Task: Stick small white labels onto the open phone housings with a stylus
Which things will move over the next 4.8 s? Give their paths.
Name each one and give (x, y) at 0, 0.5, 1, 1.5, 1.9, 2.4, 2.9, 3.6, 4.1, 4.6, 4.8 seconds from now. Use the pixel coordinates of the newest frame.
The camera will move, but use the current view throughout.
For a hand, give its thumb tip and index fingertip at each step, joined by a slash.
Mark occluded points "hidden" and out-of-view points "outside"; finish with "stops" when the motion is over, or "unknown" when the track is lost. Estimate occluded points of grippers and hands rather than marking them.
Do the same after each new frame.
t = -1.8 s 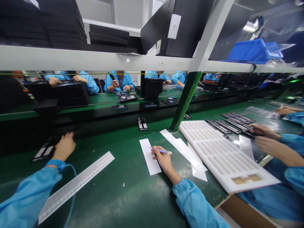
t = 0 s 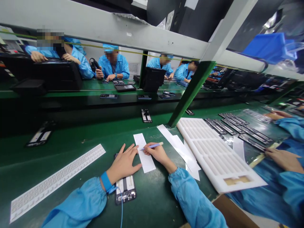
purple stylus: (153, 146) (156, 145) (139, 153) (135, 155) (134, 156) (104, 147) (100, 148) (108, 153) (146, 192) stops
left hand: (141, 165)/(140, 154) (141, 165)/(140, 155) (116, 173)/(117, 161) (120, 174)/(118, 159) (119, 174)/(119, 163) (82, 170)/(80, 158) (80, 171)/(85, 157) (80, 170)/(84, 157) (117, 213)/(122, 204) (114, 211)/(121, 203) (115, 211)/(122, 202)
right hand: (144, 147)/(144, 149) (145, 146)/(145, 148) (127, 156)/(129, 156) (122, 158)/(125, 159) (123, 157)/(125, 159) (89, 154)/(93, 154) (86, 156)/(91, 155) (93, 158)/(97, 158) (131, 193)/(132, 193) (132, 193)/(132, 194) (132, 194)/(132, 195)

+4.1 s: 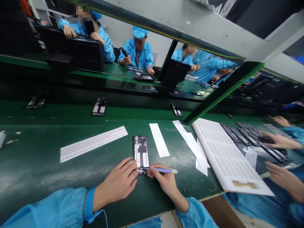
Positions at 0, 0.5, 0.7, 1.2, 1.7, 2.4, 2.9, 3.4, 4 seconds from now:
purple stylus: (162, 170) (163, 171) (163, 172) (163, 172) (163, 172) (162, 172) (162, 171) (161, 174) (181, 147)
left hand: (137, 179)/(140, 174) (134, 178)/(139, 173) (135, 178)/(140, 173) (134, 179)/(142, 172) (134, 178)/(139, 174) (134, 179)/(142, 171) (134, 178)/(142, 173) (134, 178)/(140, 173) (148, 180)/(151, 166)
right hand: (150, 168)/(149, 169) (151, 168)/(148, 170) (151, 169)/(149, 170) (150, 169)/(148, 170) (150, 169)/(148, 170) (150, 169)/(148, 171) (151, 168)/(149, 166) (148, 172)/(146, 172) (168, 143)/(165, 143)

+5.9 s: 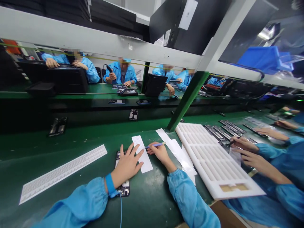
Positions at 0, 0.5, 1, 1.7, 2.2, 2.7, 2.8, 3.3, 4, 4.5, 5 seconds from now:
purple stylus: (156, 145) (157, 146) (157, 146) (134, 154) (134, 154) (124, 150) (113, 148) (102, 149) (102, 149) (100, 150) (134, 176)
left hand: (141, 161)/(144, 152) (143, 162)/(143, 153) (143, 162)/(144, 153) (119, 171)/(118, 156) (118, 171)/(118, 157) (103, 174)/(104, 160) (91, 173)/(92, 162) (84, 172)/(83, 165) (85, 172)/(83, 165) (85, 172)/(83, 166) (96, 193)/(101, 182)
right hand: (149, 146)/(148, 146) (148, 147)/(148, 146) (149, 146)/(148, 146) (124, 156)/(124, 155) (124, 157)/(125, 156) (114, 149)/(118, 147) (101, 151)/(105, 147) (91, 155)/(92, 155) (91, 156)/(91, 155) (89, 156)/(90, 156) (120, 171)/(122, 170)

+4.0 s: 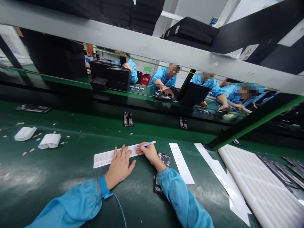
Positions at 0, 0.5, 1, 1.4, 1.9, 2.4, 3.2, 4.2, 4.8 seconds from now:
purple stylus: (147, 144) (146, 145) (187, 182) (189, 204) (189, 204) (188, 203) (186, 203) (190, 162) (199, 159)
open black phone housing: (161, 173) (161, 173) (161, 173) (161, 173) (161, 173) (161, 173) (161, 173) (170, 165) (193, 128)
open black phone housing: (128, 118) (128, 118) (128, 118) (128, 118) (128, 118) (128, 118) (128, 118) (128, 118) (158, 118)
left hand: (133, 160)/(131, 153) (134, 160)/(131, 154) (147, 182)/(150, 174) (158, 202)/(163, 192) (158, 202)/(164, 191) (158, 202)/(166, 193) (156, 201)/(161, 189) (169, 182)/(173, 178) (161, 124)/(160, 120)
right hand: (139, 147)/(138, 147) (138, 147)/(137, 147) (173, 172)/(171, 171) (175, 194)/(171, 192) (175, 194)/(171, 192) (174, 193)/(170, 191) (172, 194)/(169, 193) (186, 157)/(182, 154) (201, 155)/(191, 153)

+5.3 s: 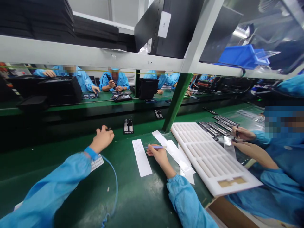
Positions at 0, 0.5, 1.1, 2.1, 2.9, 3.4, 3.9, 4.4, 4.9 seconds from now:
purple stylus: (158, 148) (154, 148) (155, 149) (155, 149) (133, 155) (125, 155) (129, 154) (99, 159) (93, 161)
open black phone housing: (105, 132) (116, 176) stops
left hand: (112, 136)/(113, 137) (140, 171)/(142, 159) (143, 166)/(143, 157) (142, 166)/(143, 157) (111, 175)/(110, 163) (114, 177)/(110, 162) (115, 177)/(111, 165) (73, 189)/(76, 180) (74, 189)/(78, 179)
right hand: (148, 145)/(148, 147) (146, 149)/(146, 151) (146, 149)/(146, 151) (145, 149)/(146, 151) (121, 159)/(123, 159) (114, 159)/(116, 160) (119, 153)/(120, 155) (84, 167)/(88, 167) (81, 170)/(83, 170)

